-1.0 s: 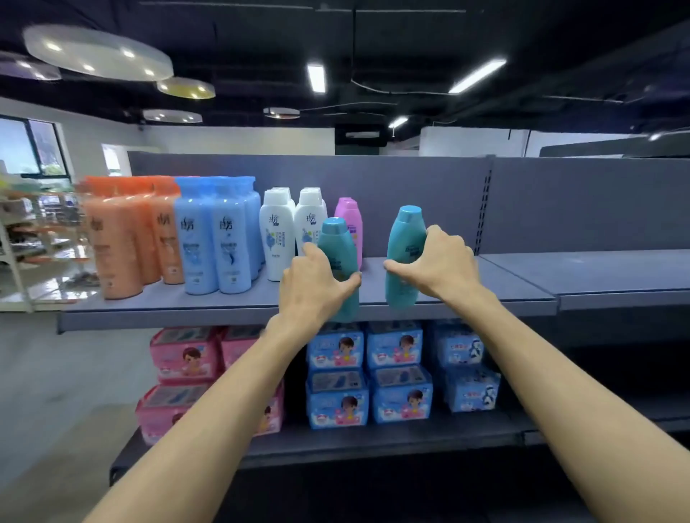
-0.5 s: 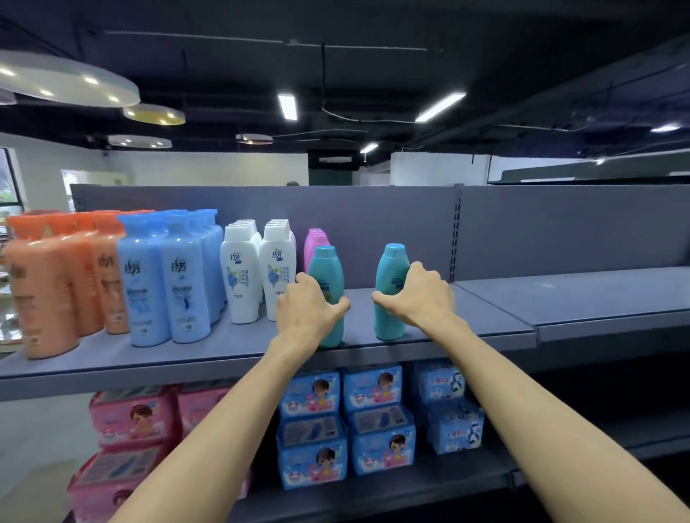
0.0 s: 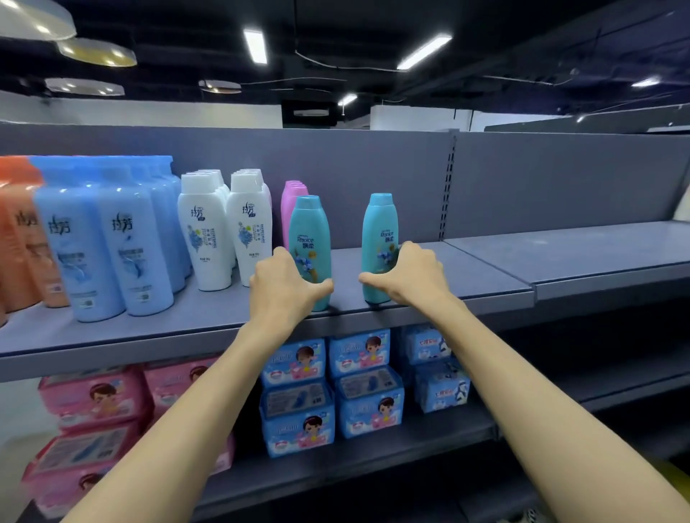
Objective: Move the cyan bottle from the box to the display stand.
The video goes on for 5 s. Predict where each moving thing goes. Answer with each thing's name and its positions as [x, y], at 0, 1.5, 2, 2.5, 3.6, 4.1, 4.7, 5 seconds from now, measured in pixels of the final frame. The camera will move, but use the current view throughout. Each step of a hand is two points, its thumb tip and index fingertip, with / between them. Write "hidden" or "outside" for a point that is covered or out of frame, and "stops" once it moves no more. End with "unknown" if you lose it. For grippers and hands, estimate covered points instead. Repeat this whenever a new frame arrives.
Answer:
cyan shampoo bottle: [309, 252] [334, 211] [334, 212] hidden hidden hidden hidden hidden
cyan shampoo bottle: [379, 248] [379, 219] [356, 219] [335, 218] stops
left hand: [329, 278]/[294, 269] [347, 232]/[320, 225] [345, 258]/[335, 250] [329, 256]/[319, 245] [324, 410]/[315, 381] outside outside outside
right hand: [363, 275]/[398, 262] [367, 242]/[391, 234] [344, 243]/[370, 231] [322, 241]/[350, 228] [349, 386]/[368, 352] outside outside outside

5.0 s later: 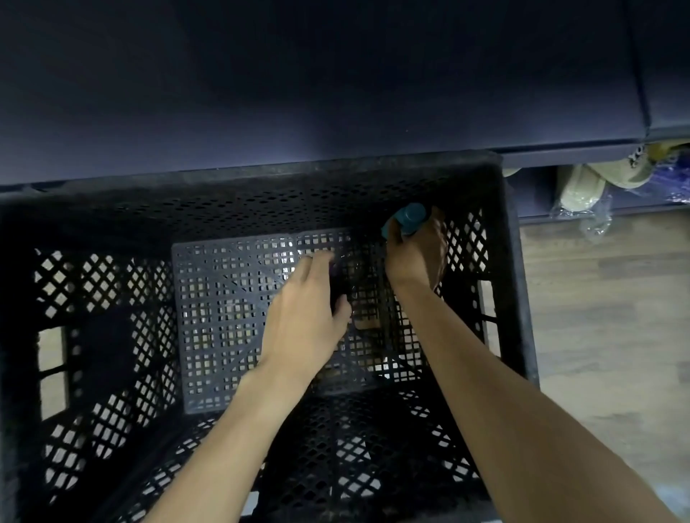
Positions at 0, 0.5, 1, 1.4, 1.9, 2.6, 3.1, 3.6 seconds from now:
cyan shampoo bottle: [403, 222] [400, 224] [430, 203] hidden hidden hidden hidden hidden
left hand: [345, 288]/[333, 247] [348, 277]/[336, 233] [360, 269]/[351, 195] unknown
right hand: [396, 217]/[438, 205] [382, 224]/[422, 217] [393, 219]/[453, 193] unknown

